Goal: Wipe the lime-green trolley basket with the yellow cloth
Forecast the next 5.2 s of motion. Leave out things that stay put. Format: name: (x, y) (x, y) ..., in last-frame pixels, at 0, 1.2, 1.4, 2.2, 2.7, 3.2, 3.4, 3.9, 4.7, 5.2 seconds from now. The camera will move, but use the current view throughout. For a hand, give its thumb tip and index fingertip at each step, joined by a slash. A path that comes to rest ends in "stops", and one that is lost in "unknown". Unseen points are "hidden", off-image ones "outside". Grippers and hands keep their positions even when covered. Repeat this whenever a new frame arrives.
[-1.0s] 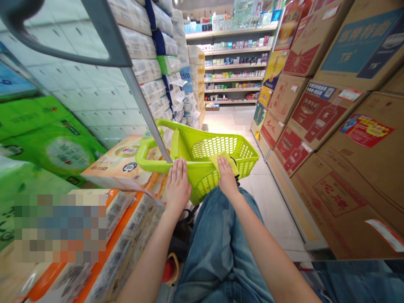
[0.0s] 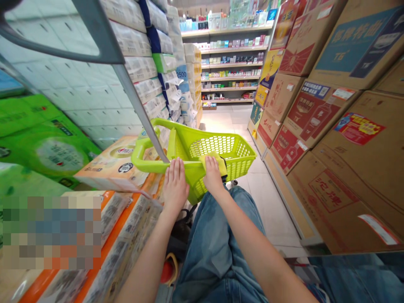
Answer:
yellow cloth: (215, 163) (200, 162) (219, 162) (213, 162) (205, 162) (226, 163) (221, 162) (219, 162) (216, 161) (195, 160)
right hand: (208, 175)/(204, 156) (198, 179)/(190, 158) (217, 177)/(211, 156) (212, 177)/(205, 158) (201, 176)/(197, 158) (224, 177)/(218, 157) (216, 176)/(213, 157) (219, 178)/(212, 158) (218, 177)/(209, 158) (193, 178)/(185, 158)

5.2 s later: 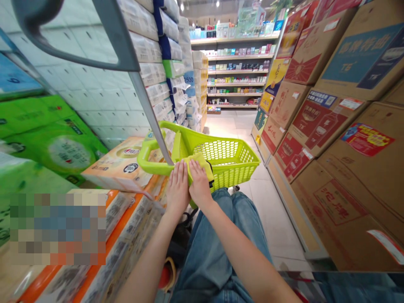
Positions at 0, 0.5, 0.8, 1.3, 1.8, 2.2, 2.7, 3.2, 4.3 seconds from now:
yellow cloth: (199, 164) (228, 167) (201, 165) (230, 167) (206, 165) (226, 167) (225, 166) (200, 164) (233, 166)
right hand: (196, 182)/(189, 162) (227, 183)/(222, 163) (199, 183)/(191, 161) (228, 182)/(222, 162) (206, 184)/(196, 162) (221, 181)/(216, 161) (224, 182)/(216, 162) (197, 184)/(187, 162) (230, 180)/(224, 162)

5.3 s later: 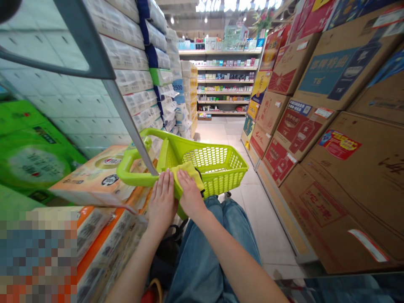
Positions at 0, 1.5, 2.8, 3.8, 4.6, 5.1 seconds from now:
yellow cloth: (189, 174) (187, 174) (219, 175) (192, 175) (187, 175) (218, 175)
right hand: (187, 193)/(178, 171) (184, 193)/(175, 171) (213, 189)/(209, 168) (189, 192)/(180, 171) (182, 193)/(175, 171) (213, 191)/(209, 170)

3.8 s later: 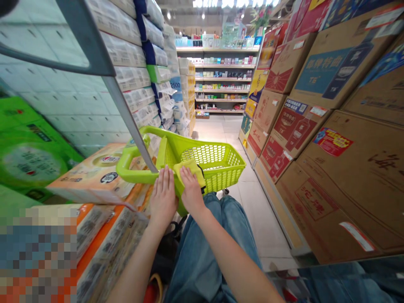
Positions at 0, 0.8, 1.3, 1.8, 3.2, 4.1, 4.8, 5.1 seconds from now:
yellow cloth: (191, 172) (186, 172) (217, 172) (205, 171) (201, 171) (221, 171) (220, 172) (204, 172)
left hand: (172, 191)/(172, 169) (171, 190)/(172, 169) (173, 194)/(171, 170) (173, 194)/(172, 170) (173, 194)/(172, 170) (174, 192)/(171, 170) (179, 187)/(171, 170) (176, 189)/(171, 169)
right hand: (188, 189)/(180, 168) (182, 189)/(174, 169) (212, 188)/(207, 167) (206, 189)/(197, 168) (203, 190)/(193, 169) (219, 186)/(211, 167) (218, 187)/(210, 168) (199, 188)/(193, 167)

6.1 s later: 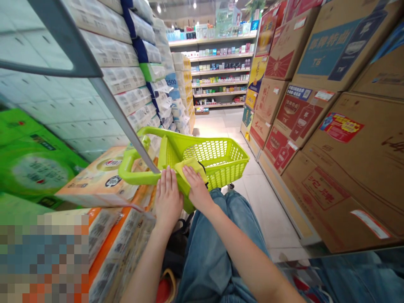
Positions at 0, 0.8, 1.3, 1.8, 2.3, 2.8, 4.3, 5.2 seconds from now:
yellow cloth: (192, 169) (201, 167) (188, 169) (221, 163) (241, 162) (236, 166) (243, 170) (227, 172)
left hand: (178, 189)/(173, 169) (179, 190)/(173, 169) (177, 190)/(173, 169) (178, 191)/(173, 170) (179, 187)/(177, 167) (204, 178)/(207, 163) (208, 185)/(208, 165) (206, 188)/(205, 168)
right hand: (193, 189)/(181, 168) (203, 186)/(191, 167) (186, 186)/(172, 168) (222, 174)/(210, 158) (239, 171)/(230, 161) (233, 176)/(225, 165) (242, 186)/(235, 168) (229, 189)/(219, 172)

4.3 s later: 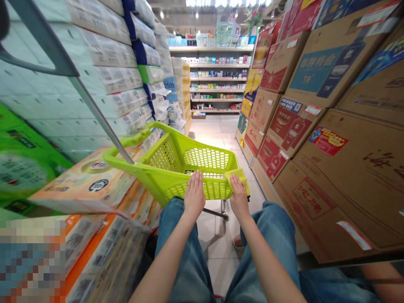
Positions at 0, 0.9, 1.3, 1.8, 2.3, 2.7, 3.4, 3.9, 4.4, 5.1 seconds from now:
yellow cloth: (237, 178) (220, 179) (227, 183) (231, 183) (213, 181) (235, 184) (232, 186) (231, 182) (215, 182) (211, 182)
right hand: (235, 194)/(229, 175) (222, 196)/(212, 179) (217, 192)/(216, 177) (230, 201)/(224, 182) (206, 192)/(200, 177) (232, 200)/(228, 181) (230, 203)/(224, 184) (229, 196)/(224, 179) (211, 197)/(204, 179) (203, 193)/(198, 178)

